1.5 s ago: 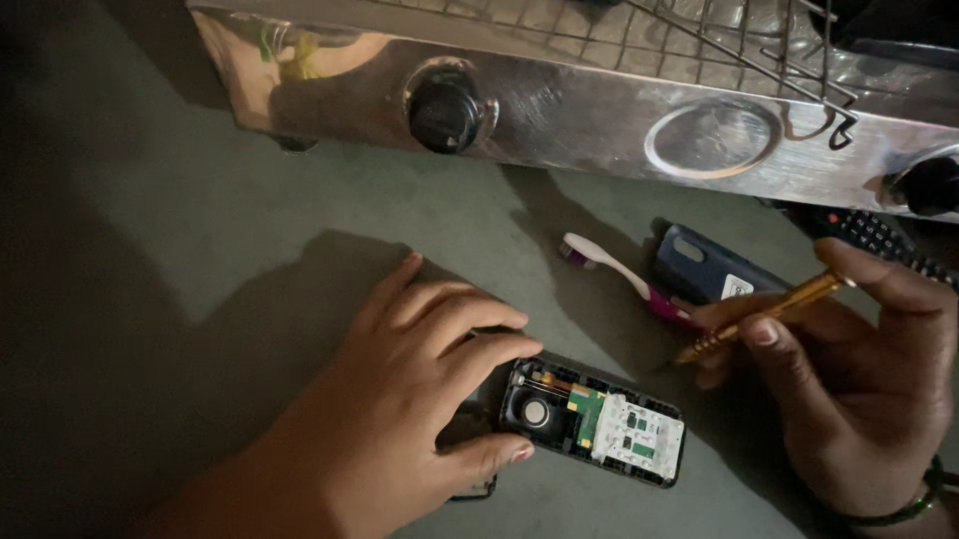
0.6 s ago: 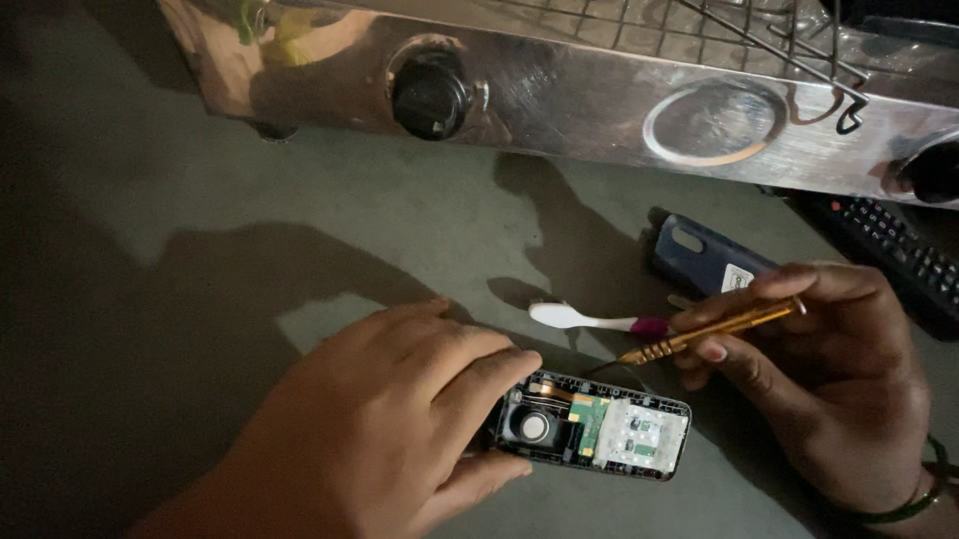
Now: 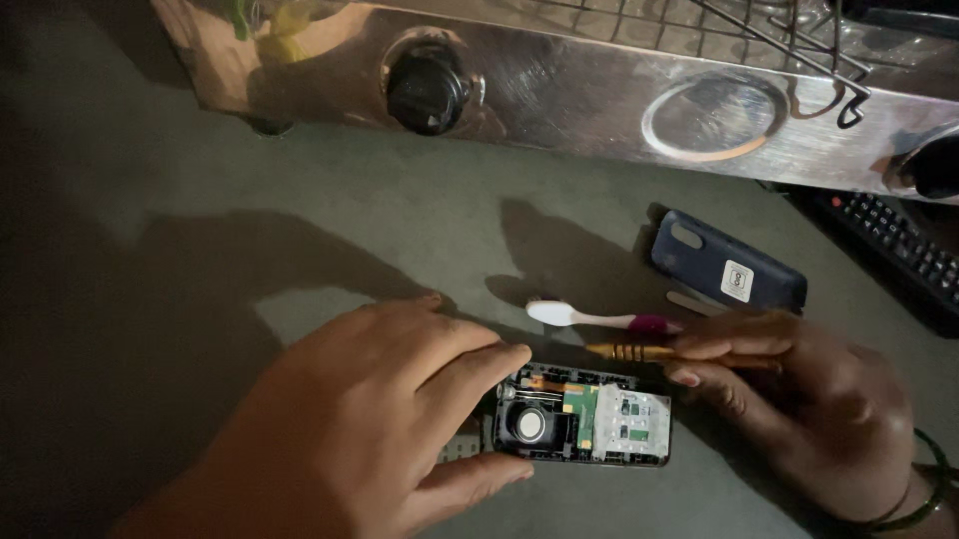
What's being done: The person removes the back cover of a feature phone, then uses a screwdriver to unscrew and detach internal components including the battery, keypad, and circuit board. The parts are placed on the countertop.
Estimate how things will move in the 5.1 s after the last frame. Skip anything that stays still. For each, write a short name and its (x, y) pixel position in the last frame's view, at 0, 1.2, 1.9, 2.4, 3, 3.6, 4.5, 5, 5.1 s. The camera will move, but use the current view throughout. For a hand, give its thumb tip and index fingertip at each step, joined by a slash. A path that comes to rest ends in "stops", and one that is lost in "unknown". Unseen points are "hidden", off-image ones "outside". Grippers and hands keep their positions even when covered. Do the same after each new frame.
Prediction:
opened black feature phone with green circuit board: (581, 418) (575, 418) (578, 417) (587, 422) (589, 422) (593, 417) (594, 413) (599, 409) (602, 411)
gold precision screwdriver: (671, 355) (628, 355) (623, 393) (625, 357) (627, 322) stops
white keypad membrane sheet: (632, 422) (625, 428) (628, 430) (621, 428) (619, 424) (625, 412) (626, 403) (646, 387) (648, 387)
white and purple toothbrush: (646, 325) (650, 305) (660, 292) stops
left hand: (519, 485)/(501, 359) (497, 469)/(492, 359) (500, 470)/(494, 355) (522, 494)/(502, 377) (527, 502)/(501, 381) (522, 496)/(500, 381) (529, 506)/(499, 383) (558, 484)/(522, 398) (559, 481)/(527, 405)
right hand: (695, 375)/(700, 340) (654, 393)/(662, 362) (672, 374)/(689, 329) (639, 441)/(635, 392) (626, 445)/(622, 403) (597, 462)/(626, 426) (614, 440)/(634, 405) (614, 441)/(641, 431) (627, 429)/(647, 418)

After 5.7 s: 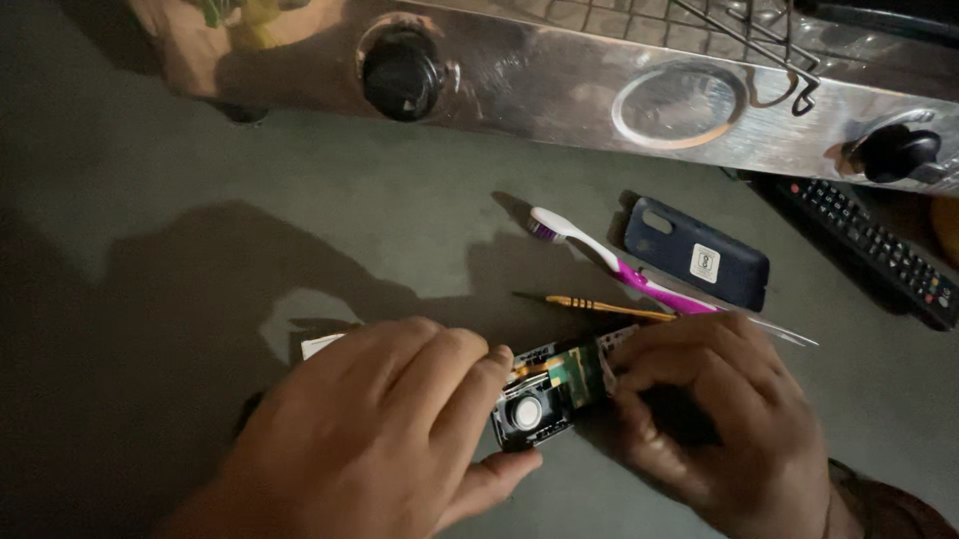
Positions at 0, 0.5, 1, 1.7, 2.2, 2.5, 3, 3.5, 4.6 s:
opened black feature phone with green circuit board: (572, 385) (567, 384) (556, 378) (551, 372) (548, 378) stops
white keypad membrane sheet: (614, 355) (613, 354) (613, 348) (641, 327) (669, 303) (665, 307) (726, 295) (711, 317) (687, 381)
left hand: (526, 486)/(478, 363) (516, 472)/(471, 356) (502, 449)/(463, 341) (494, 444)/(459, 334) (481, 442)/(459, 332) stops
right hand: (607, 410)/(636, 380) (628, 371)/(645, 327) (632, 389)/(622, 351) (674, 343)/(680, 305) (716, 303)/(714, 276) (724, 311)/(717, 278) (780, 293)/(778, 258) (654, 386)/(693, 341) (665, 357)/(656, 321)

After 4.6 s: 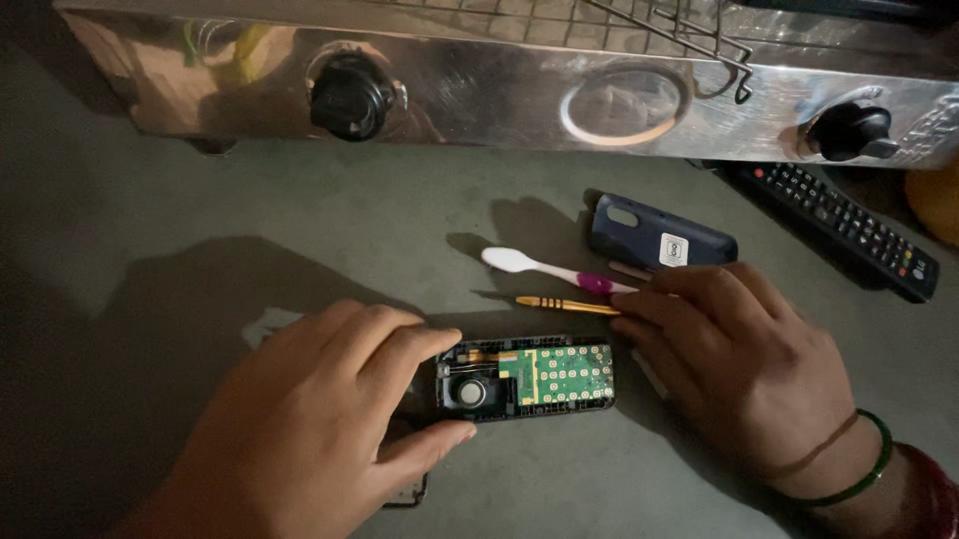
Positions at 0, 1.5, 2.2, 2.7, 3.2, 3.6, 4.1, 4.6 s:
gold precision screwdriver: (574, 305) (720, 338) (713, 319) (718, 302) (713, 308) (702, 308) stops
white keypad membrane sheet: (653, 373) (653, 373) (653, 373) (653, 373) (649, 353) (640, 336) stops
white and purple toothbrush: (596, 281) (596, 282) (596, 282) (600, 306) (600, 314) (594, 291) stops
right hand: (641, 349)/(629, 313) (693, 345)/(682, 323) (675, 325)/(666, 314) (684, 306)/(662, 312) (673, 307)/(651, 308) (664, 311)/(647, 291) (668, 313)/(646, 294) (669, 314)/(650, 298)

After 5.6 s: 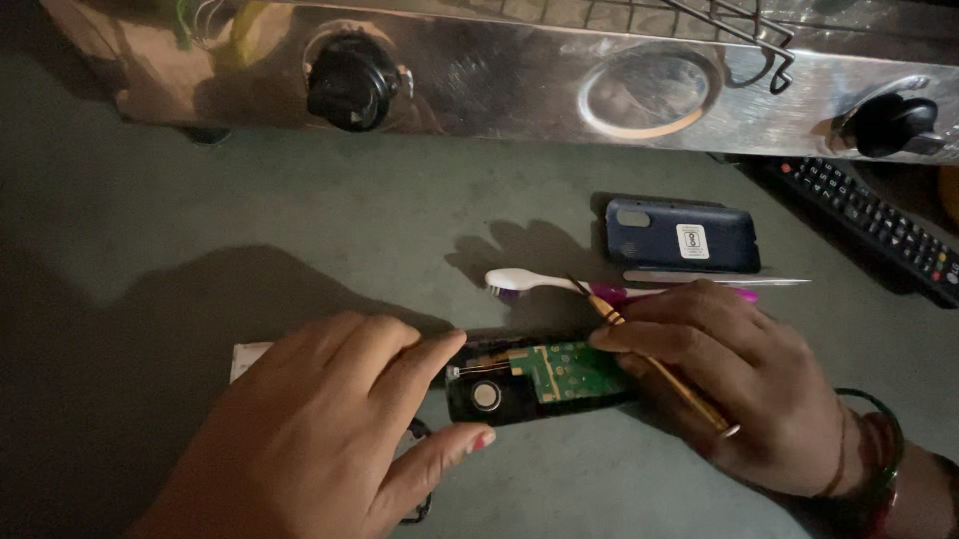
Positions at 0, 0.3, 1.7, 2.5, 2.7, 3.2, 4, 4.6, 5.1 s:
gold precision screwdriver: (655, 362) (662, 360) (749, 294) (751, 290) (743, 290) (736, 279) (726, 282) (749, 248) (737, 303)
white keypad membrane sheet: (659, 343) (659, 343) (659, 343) (659, 343) (659, 343) (659, 343) (659, 343) (635, 260) (640, 257)
white and purple toothbrush: (608, 293) (608, 293) (608, 293) (608, 293) (608, 293) (610, 311) (613, 304) (622, 217) (621, 226)
dark blue phone back cover: (682, 237) (682, 237) (682, 237) (682, 237) (682, 237) (682, 237) (682, 237) (675, 193) (675, 195)
left hand: (475, 443)/(443, 344) (467, 440)/(443, 348) (486, 473)/(449, 325) (486, 461)/(454, 344) (487, 462)/(455, 342) (489, 462)/(460, 334) (565, 469)/(533, 334) (529, 443)/(508, 330) (525, 452)/(501, 328)
right hand: (632, 381)/(612, 329) (626, 374)/(610, 328) (719, 306)/(696, 297) (721, 303)/(694, 315) (714, 301)/(682, 307) (709, 291)/(677, 304) (705, 300)/(669, 311) (736, 256)/(689, 242) (718, 319)/(674, 314)

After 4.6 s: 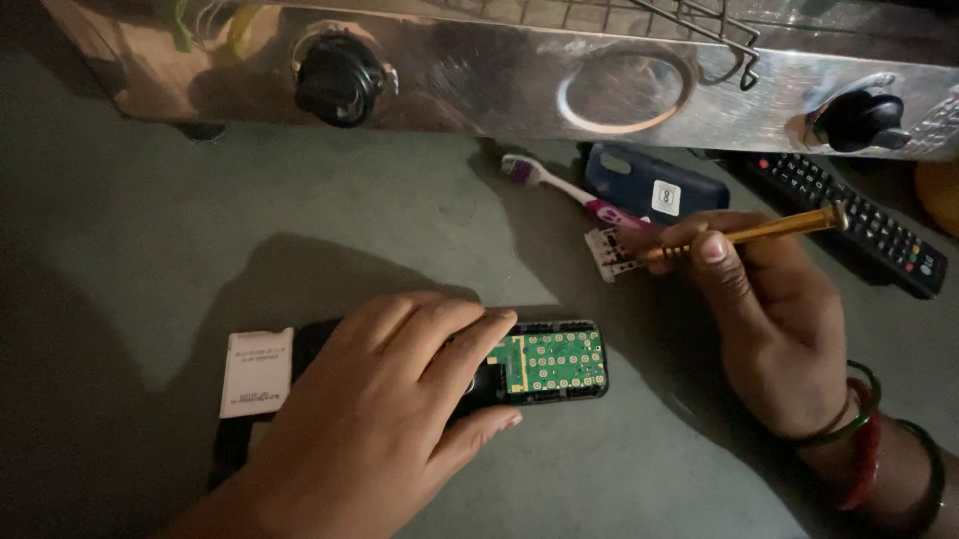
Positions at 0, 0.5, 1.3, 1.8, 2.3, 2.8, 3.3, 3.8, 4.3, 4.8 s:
opened black feature phone with green circuit board: (518, 364) (517, 371) (522, 374) (523, 378) (534, 384) (527, 377) (533, 385) (536, 387) (521, 367) (512, 365)
gold precision screwdriver: (727, 240) (716, 293) (726, 281) (743, 310) (690, 270) (690, 269) (685, 269) (667, 263) (694, 257) (714, 229)
left hand: (515, 428)/(495, 320) (511, 438)/(488, 319) (513, 444)/(498, 332) (515, 449)/(507, 339) (521, 448)/(515, 342) (518, 441)/(502, 335) (520, 453)/(512, 342) (522, 456)/(511, 346) (510, 432)/(482, 325) (506, 428)/(470, 324)
right hand: (713, 247)/(671, 236) (697, 308)/(656, 305) (720, 296)/(675, 297) (704, 319)/(680, 315) (685, 279)/(652, 300) (694, 264)/(648, 302) (695, 250)/(655, 306) (670, 260)/(647, 300) (698, 249)/(644, 276) (733, 209)/(677, 238)

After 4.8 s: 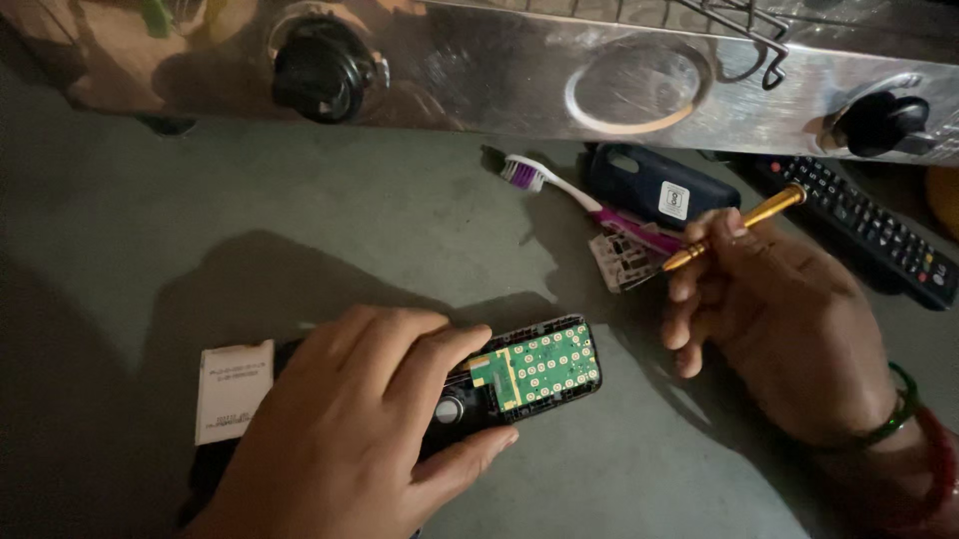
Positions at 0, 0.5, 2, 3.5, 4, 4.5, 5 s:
opened black feature phone with green circuit board: (511, 379) (496, 372) (488, 363) (486, 368) (496, 373) (500, 372) (509, 369)
gold precision screwdriver: (722, 235) (705, 351) (654, 415) (644, 404) (645, 390) (651, 383) (658, 370)
left hand: (505, 447)/(466, 336) (503, 435)/(445, 336) (501, 431)/(434, 337) (497, 436)/(434, 342) (504, 444)/(445, 343) (510, 446)/(453, 341) (506, 446)/(463, 330)
right hand: (743, 214)/(683, 244) (661, 361)/(655, 341) (665, 459)/(617, 403) (631, 421)/(646, 384) (632, 404)/(627, 369) (649, 400)/(635, 365) (652, 400)/(643, 362)

